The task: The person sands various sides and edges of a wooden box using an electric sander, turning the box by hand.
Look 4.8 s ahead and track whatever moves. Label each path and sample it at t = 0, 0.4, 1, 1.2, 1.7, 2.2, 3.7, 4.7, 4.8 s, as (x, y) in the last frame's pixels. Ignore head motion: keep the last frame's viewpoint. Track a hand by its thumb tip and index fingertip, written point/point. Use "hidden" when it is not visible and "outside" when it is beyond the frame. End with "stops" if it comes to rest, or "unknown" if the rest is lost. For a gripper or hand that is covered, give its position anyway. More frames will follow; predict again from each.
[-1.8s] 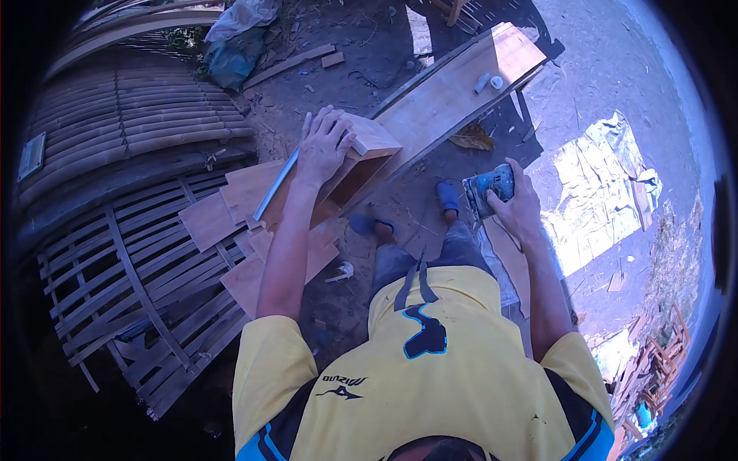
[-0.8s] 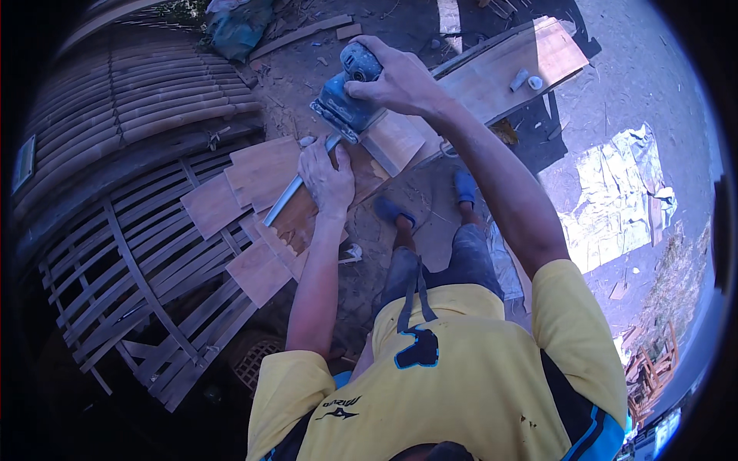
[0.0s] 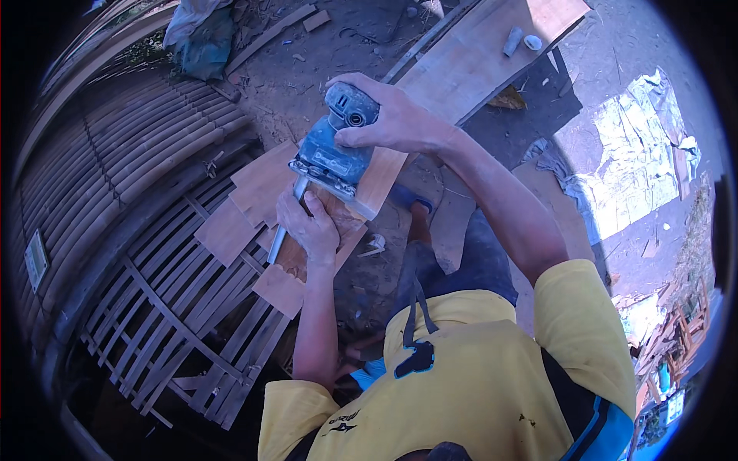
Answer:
wooden drawer box with metal rails: (344, 198) (345, 178) (342, 189) (331, 206) (329, 211) (332, 194) (333, 210) (329, 215) (332, 219)
blue electric palm sander: (337, 141) (405, 113) (370, 128) (377, 184) (326, 234) (287, 264) (293, 259) (298, 272) (301, 274)
left hand: (309, 190)/(297, 180) (307, 189)/(297, 178) (312, 185)/(299, 174) (310, 183)/(296, 173) (285, 240)/(281, 227) (289, 227)/(286, 209) (348, 232)/(295, 205) stops
right hand: (343, 133)/(339, 88) (403, 105)/(408, 90) (370, 119)/(376, 85) (381, 186)/(373, 117) (338, 246)/(303, 208) (297, 267)/(267, 243) (296, 261)/(265, 245) (315, 279)/(280, 267) (315, 278)/(280, 267)

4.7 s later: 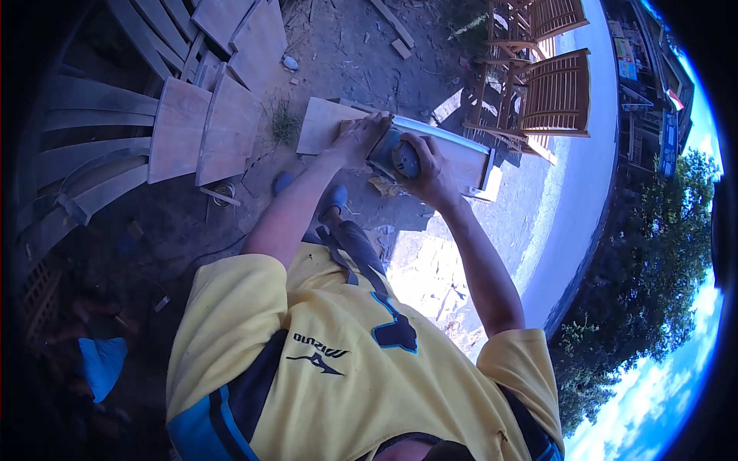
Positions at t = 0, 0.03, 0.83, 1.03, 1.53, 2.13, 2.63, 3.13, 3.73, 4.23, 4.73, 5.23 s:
wooden drawer box with metal rails: (434, 159) (434, 162) (429, 160) (421, 149) (413, 152) (415, 155) (424, 158) (420, 137) (412, 144) (423, 151) (411, 151) (415, 154)
blue electric palm sander: (399, 157) (400, 160) (397, 147) (418, 160) (416, 161) (405, 172) (402, 160) (439, 165) (472, 164) (407, 134) (476, 164) (431, 146)
left hand: (371, 167)/(386, 113) (372, 168)/(389, 114) (380, 165)/(386, 112) (375, 160)/(385, 109) (379, 145)/(368, 116) (386, 145)/(378, 123) (382, 145)/(374, 123) (374, 143)/(365, 118) (367, 149)/(362, 123) (369, 156)/(360, 121) stops
right hand: (405, 176)/(415, 140) (405, 176)/(413, 140) (408, 164)/(399, 127) (423, 173)/(415, 140) (422, 170)/(414, 136) (406, 180)/(394, 145) (403, 170)/(393, 133) (438, 171)/(459, 134) (471, 165)/(497, 146) (399, 147)/(434, 119) (473, 167)/(500, 149) (423, 158)/(457, 134)

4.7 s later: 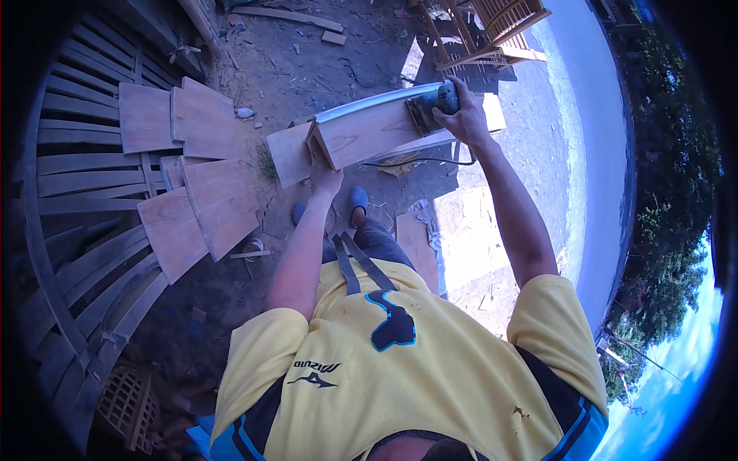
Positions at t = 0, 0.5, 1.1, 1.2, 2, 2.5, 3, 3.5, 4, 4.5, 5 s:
wooden drawer box with metal rails: (381, 127) (385, 128) (378, 130) (385, 132) (387, 122) (387, 122) (403, 122) (386, 123) stops
blue electric palm sander: (434, 107) (367, 123) (412, 131) (374, 142) (374, 126) (421, 120) (447, 110) (446, 118) (442, 113) (439, 107) (439, 124)
left hand: (338, 157)/(313, 136) (337, 158)/(314, 137) (339, 161)/(312, 137) (341, 161)/(312, 137) (364, 132)/(349, 102) (428, 129)/(417, 102) (446, 116)/(448, 91) (445, 123)/(447, 98) (440, 117)/(443, 93) (439, 111)/(440, 85) (440, 129)/(440, 103)
right hand: (432, 112)/(448, 76) (368, 138)/(385, 94) (412, 136)/(436, 104) (374, 152)/(395, 111) (376, 126)/(400, 101) (464, 140)/(462, 128) (433, 142)/(436, 119) (415, 138)/(420, 111) stops

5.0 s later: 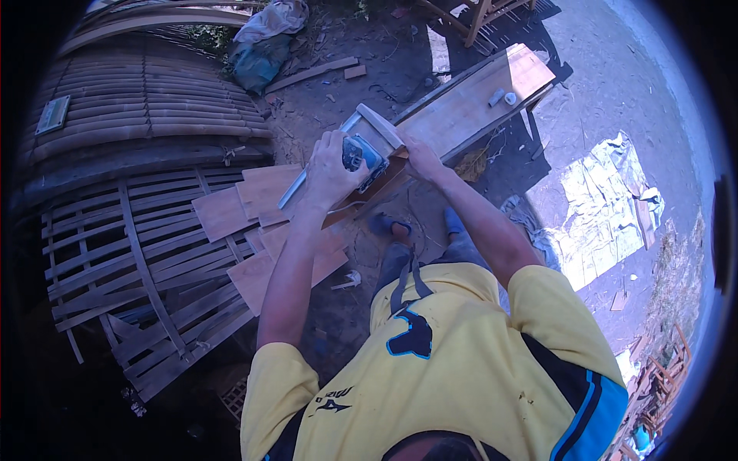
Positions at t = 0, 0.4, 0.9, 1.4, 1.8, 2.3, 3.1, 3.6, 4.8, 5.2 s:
wooden drawer box with metal rails: (348, 167) (348, 168) (345, 176) (340, 176) (343, 179) (341, 177) (345, 175) (345, 178) (309, 212) (338, 188)
blue electric palm sander: (361, 158) (362, 162) (360, 161) (312, 209) (342, 165) (314, 196) (308, 212) (358, 159) (366, 142) (313, 208)
left hand: (366, 161)/(350, 137) (365, 167)/(349, 144) (366, 166)/(345, 146) (316, 210)/(295, 197) (352, 171)/(328, 153) (325, 194)/(301, 181) (315, 210)/(291, 198) (369, 169)/(343, 146) (333, 121)/(334, 115) (339, 219)/(323, 221)
right hand: (407, 161)/(396, 129) (412, 163)/(399, 128) (409, 126)/(398, 112) (375, 114)/(376, 103) (383, 105)/(382, 95) (377, 106)/(376, 98) (389, 101)/(386, 102) (397, 97)/(400, 98) (321, 135)/(334, 102) (321, 210)/(286, 194)

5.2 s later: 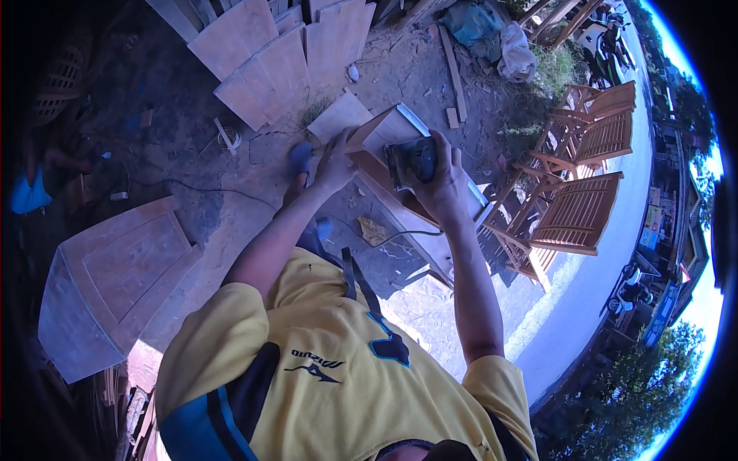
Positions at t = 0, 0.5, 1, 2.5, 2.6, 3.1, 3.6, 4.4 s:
blue electric palm sander: (413, 161) (405, 160) (405, 162) (418, 179) (428, 201) (415, 302) (383, 329) (370, 333)
left hand: (353, 152)/(349, 133) (368, 154)/(372, 127) (372, 154)/(372, 125) (363, 145)/(363, 125) (363, 144)/(361, 127) (390, 166)/(385, 163) (402, 127)/(403, 130) (388, 132)/(396, 144)
right hand: (409, 170)/(432, 131) (401, 171)/(410, 129) (405, 177)/(411, 136) (412, 188)/(440, 154) (420, 208)/(449, 178) (410, 306)/(437, 297) (380, 330)/(404, 333) (365, 337)/(388, 340)

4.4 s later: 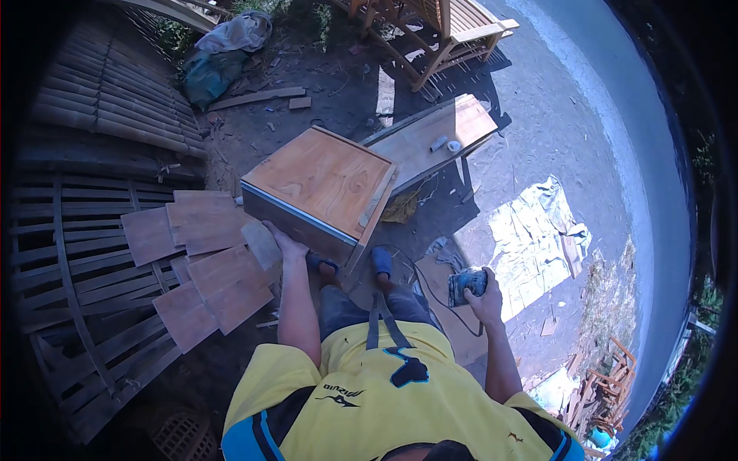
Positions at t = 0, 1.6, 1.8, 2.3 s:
wooden drawer box with metal rails: (319, 188) (312, 200) stops
blue electric palm sander: (467, 285) (325, 139) (310, 120) (353, 162)
left hand: (263, 220)/(283, 203) (285, 234)/(264, 233) stops
right hand: (468, 293)/(486, 268) (326, 143)/(326, 116) (313, 126)/(313, 101) (357, 167)/(353, 138)

